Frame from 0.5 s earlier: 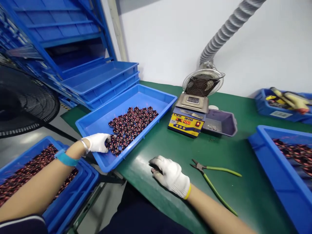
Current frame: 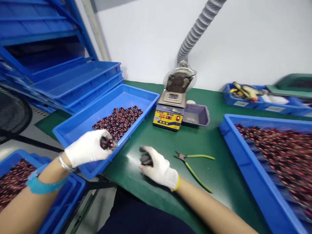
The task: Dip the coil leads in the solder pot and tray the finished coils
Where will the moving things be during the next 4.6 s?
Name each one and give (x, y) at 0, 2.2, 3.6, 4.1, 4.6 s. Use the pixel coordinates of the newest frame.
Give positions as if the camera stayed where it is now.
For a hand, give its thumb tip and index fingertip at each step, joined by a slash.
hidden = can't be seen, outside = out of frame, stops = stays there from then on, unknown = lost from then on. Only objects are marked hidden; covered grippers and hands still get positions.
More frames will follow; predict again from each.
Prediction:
black coil with copper windings: (107, 143) (185, 84) (268, 142) (253, 139) hidden
left hand: (111, 146)/(110, 140) (151, 152)/(152, 144) unknown
right hand: (141, 165)/(140, 147) (184, 76)/(185, 84) (257, 146)/(266, 140) (247, 143)/(248, 140) (195, 140)/(192, 132)

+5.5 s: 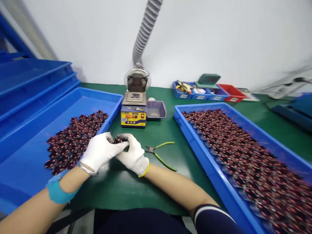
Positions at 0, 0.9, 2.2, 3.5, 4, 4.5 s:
black coil with copper windings: (118, 141) (123, 147) (134, 84) hidden hidden hidden
left hand: (127, 142)/(114, 146) (98, 119)/(108, 117) (126, 140)/(126, 137) (128, 145)/(128, 139) stops
right hand: (115, 151)/(117, 135) (123, 155)/(119, 144) (136, 80)/(139, 81) unknown

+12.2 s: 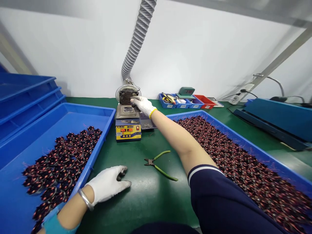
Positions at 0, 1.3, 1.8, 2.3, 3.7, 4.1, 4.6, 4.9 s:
black coil with copper windings: hidden hidden hidden (16, 186) (119, 166) (126, 159) (121, 163) (120, 166)

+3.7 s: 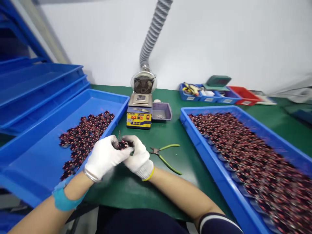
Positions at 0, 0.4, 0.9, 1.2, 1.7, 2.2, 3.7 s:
black coil with copper windings: (122, 146) (129, 140) (126, 143) (124, 146) (125, 146) (127, 145) (136, 86)
left hand: (129, 146)/(117, 149) (126, 136)/(129, 123) (101, 119)/(108, 117) (122, 136)/(120, 138) (119, 137)/(117, 140) (113, 137)/(110, 142) (131, 168)/(132, 161)
right hand: (119, 152)/(123, 136) (127, 146)/(124, 132) (123, 151)/(121, 137) (121, 155)/(120, 140) (123, 154)/(120, 140) (125, 154)/(122, 139) (136, 86)/(143, 84)

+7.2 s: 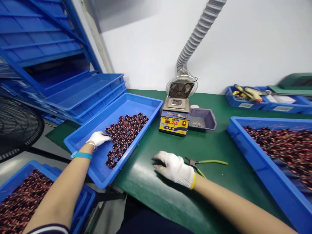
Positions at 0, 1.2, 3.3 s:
right hand: (159, 165)/(155, 160) (163, 167)/(159, 151) unknown

